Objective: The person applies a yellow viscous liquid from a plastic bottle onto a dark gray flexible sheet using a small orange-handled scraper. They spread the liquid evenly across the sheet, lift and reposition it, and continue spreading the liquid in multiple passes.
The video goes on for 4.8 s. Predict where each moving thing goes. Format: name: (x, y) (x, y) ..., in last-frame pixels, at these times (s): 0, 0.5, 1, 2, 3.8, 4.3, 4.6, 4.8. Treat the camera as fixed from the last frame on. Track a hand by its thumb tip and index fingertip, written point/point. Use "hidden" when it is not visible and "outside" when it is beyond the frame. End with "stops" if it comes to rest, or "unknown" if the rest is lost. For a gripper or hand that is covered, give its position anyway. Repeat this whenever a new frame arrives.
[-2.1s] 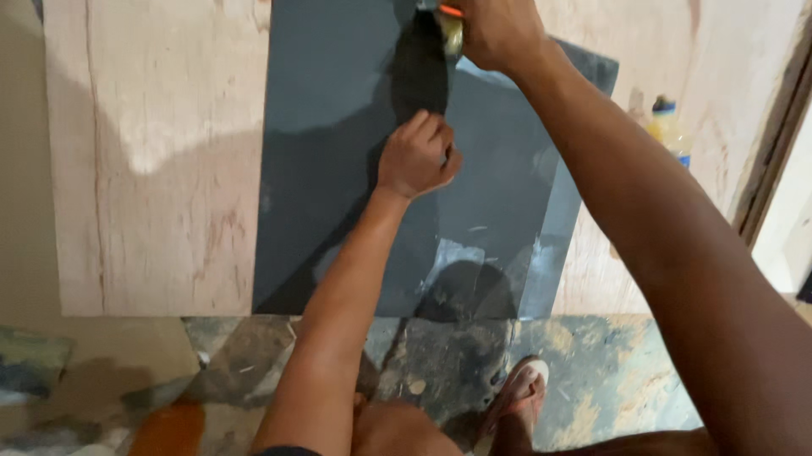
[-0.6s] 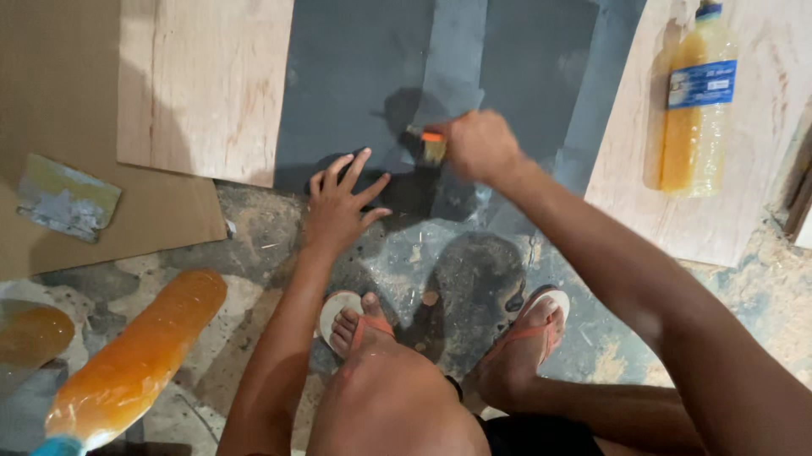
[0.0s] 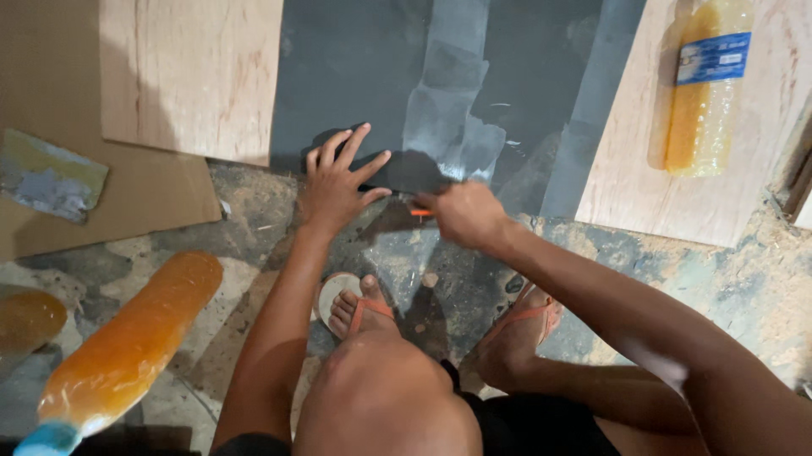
dark gray flexible sheet: (438, 76) (440, 56) (446, 59) (444, 65) (446, 77) (457, 37) (459, 35) (455, 43)
orange-handled scraper: (420, 206) hidden hidden outside hidden outside outside outside
left hand: (389, 189)/(388, 156) (391, 185)/(387, 150) (392, 186)/(391, 154) (400, 186)/(395, 147) stops

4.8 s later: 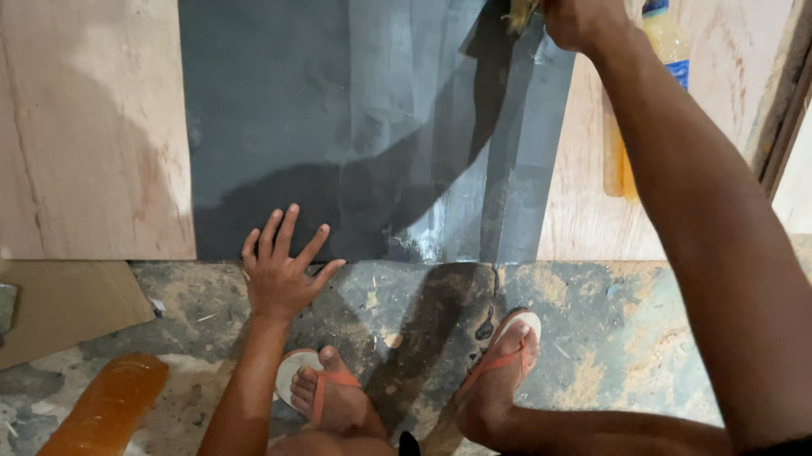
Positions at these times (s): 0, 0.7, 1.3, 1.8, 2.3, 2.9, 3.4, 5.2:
dark gray flexible sheet: (374, 108) (370, 172) (362, 158) (327, 83) (276, 16) (267, 1) (259, 4) (258, 37)
orange-handled scraper: (524, 11) (485, 256) (415, 111) outside outside outside outside hidden
left hand: (342, 258)/(326, 226) (341, 259)/(322, 229) (341, 264)/(322, 230) (244, 164)/(221, 136) (230, 159)/(214, 132) stops
right hand: (549, 3)/outside (510, 264)/(481, 250) unknown

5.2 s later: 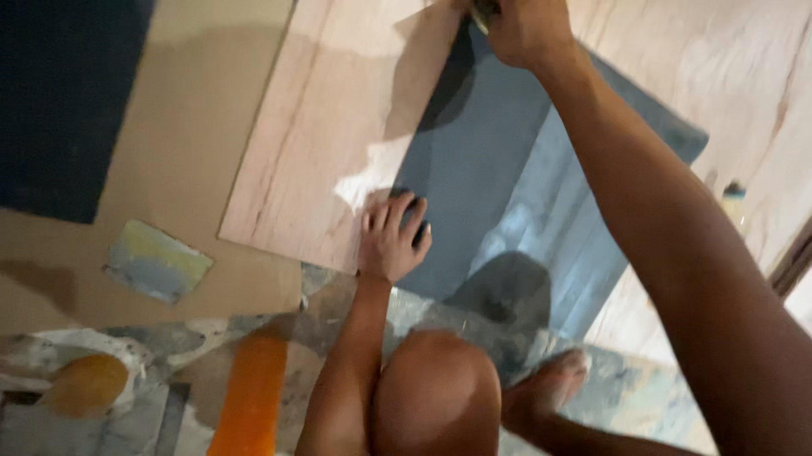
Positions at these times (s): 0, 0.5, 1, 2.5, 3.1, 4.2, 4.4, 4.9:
dark gray flexible sheet: (539, 190) (537, 207) (525, 238) (502, 252) (502, 251) (505, 239) (500, 252) (502, 272)
orange-handled scraper: hidden hidden hidden (376, 261) (380, 278) (473, 123) (433, 208) (385, 312)
left hand: (425, 227)/(423, 206) (424, 234)/(421, 215) (409, 259)/(408, 245) (379, 302)/(374, 298) (356, 335)/(357, 330) (402, 310)/(403, 305) (399, 314)/(397, 312) (348, 315)/(347, 305)

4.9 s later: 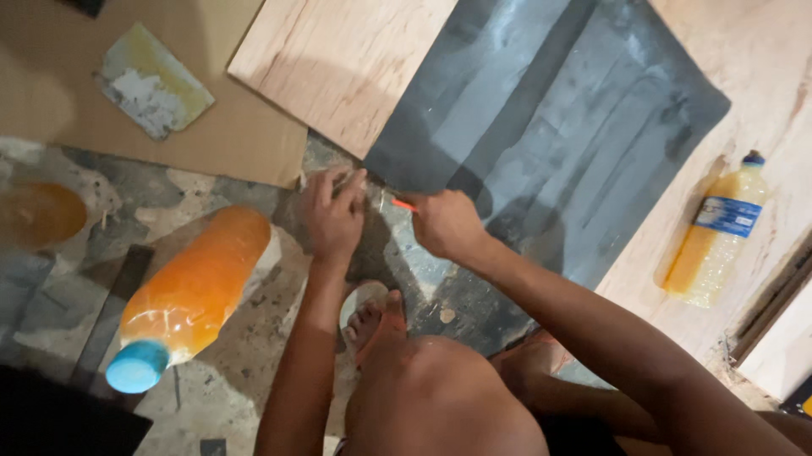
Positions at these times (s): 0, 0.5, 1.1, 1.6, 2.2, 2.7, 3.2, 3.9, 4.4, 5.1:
dark gray flexible sheet: (552, 108) (551, 116) (566, 108) (560, 110) (555, 143) (550, 143) (554, 145) (555, 138) (552, 127) (556, 130)
orange-handled scraper: (397, 200) outside (538, 80) (481, 177) (425, 214) (483, 166) (510, 167) (509, 180) (434, 107) (506, 174)
left hand: (360, 183)/(363, 166) (389, 181)/(388, 173) (394, 182)/(391, 171) (391, 179)/(388, 168) (391, 177)/(388, 166) (387, 178)/(385, 163) (389, 175)/(386, 163) stops
right hand: (415, 212)/(404, 200) (601, 5)/outside (549, 101)/(560, 99) (501, 186)/(481, 168) (454, 234)/(439, 221) (495, 180)/(481, 164) (522, 182)/(524, 183) (527, 185)/(518, 177) (472, 114)/(446, 111) (525, 173)/(498, 168)

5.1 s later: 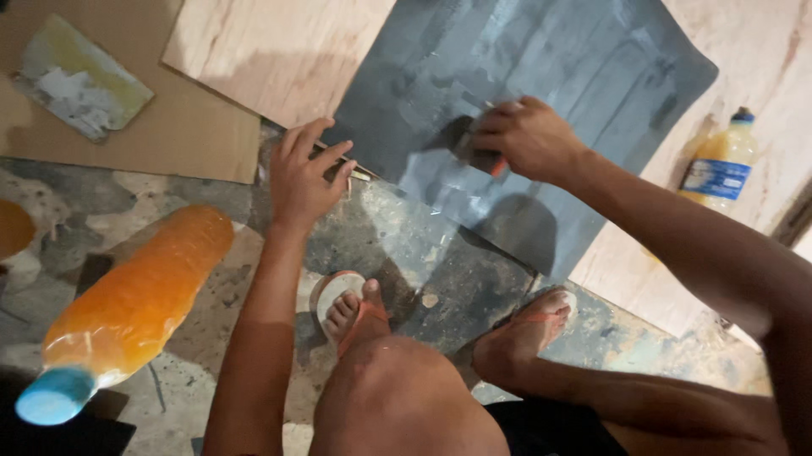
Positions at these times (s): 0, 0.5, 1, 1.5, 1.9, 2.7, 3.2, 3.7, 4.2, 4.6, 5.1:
dark gray flexible sheet: (520, 99) (524, 100) (532, 94) (538, 94) (529, 119) (526, 111) (529, 109) (527, 106) (528, 112) stops
orange-handled scraper: (480, 149) (472, 94) (564, 143) (496, 19) (597, 129) (620, 181) (619, 204) (587, 171) (538, 72) (567, 149) (529, 158)
left hand: (352, 156)/(352, 146) (355, 156)/(355, 145) (356, 158)/(353, 146) (359, 157)/(357, 143) (356, 158)/(355, 147) (357, 157)/(350, 151) (359, 160)/(351, 148) (358, 155)/(352, 148) (357, 156)/(350, 149) (354, 159)/(347, 149) (353, 153)/(350, 125)
right hand: (499, 148)/(470, 144) (495, 89)/(480, 91) (591, 155)/(552, 138) (519, 28)/(496, 21) (617, 137)/(582, 122) (635, 190)/(602, 172) (626, 218)/(604, 203) (603, 193)/(580, 165) (540, 87)/(530, 68) (582, 168)/(559, 143) (536, 171)/(521, 160)

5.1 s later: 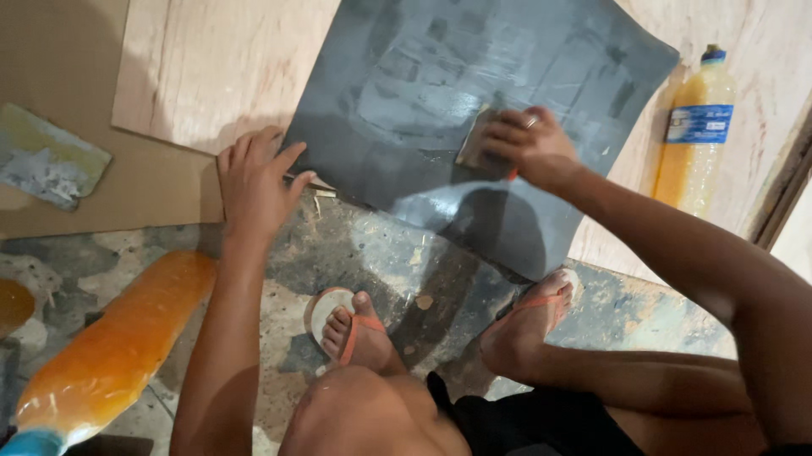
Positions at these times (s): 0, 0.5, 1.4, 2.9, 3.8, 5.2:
orange-handled scraper: (486, 143) (499, 129) (616, 220) hidden hidden hidden
left hand: (309, 173)/(300, 147) (291, 111)/(287, 82) (289, 93)/(281, 83) unknown
right hand: (495, 154)/(479, 147) (515, 123)/(494, 120) (623, 213)/(607, 202) unknown

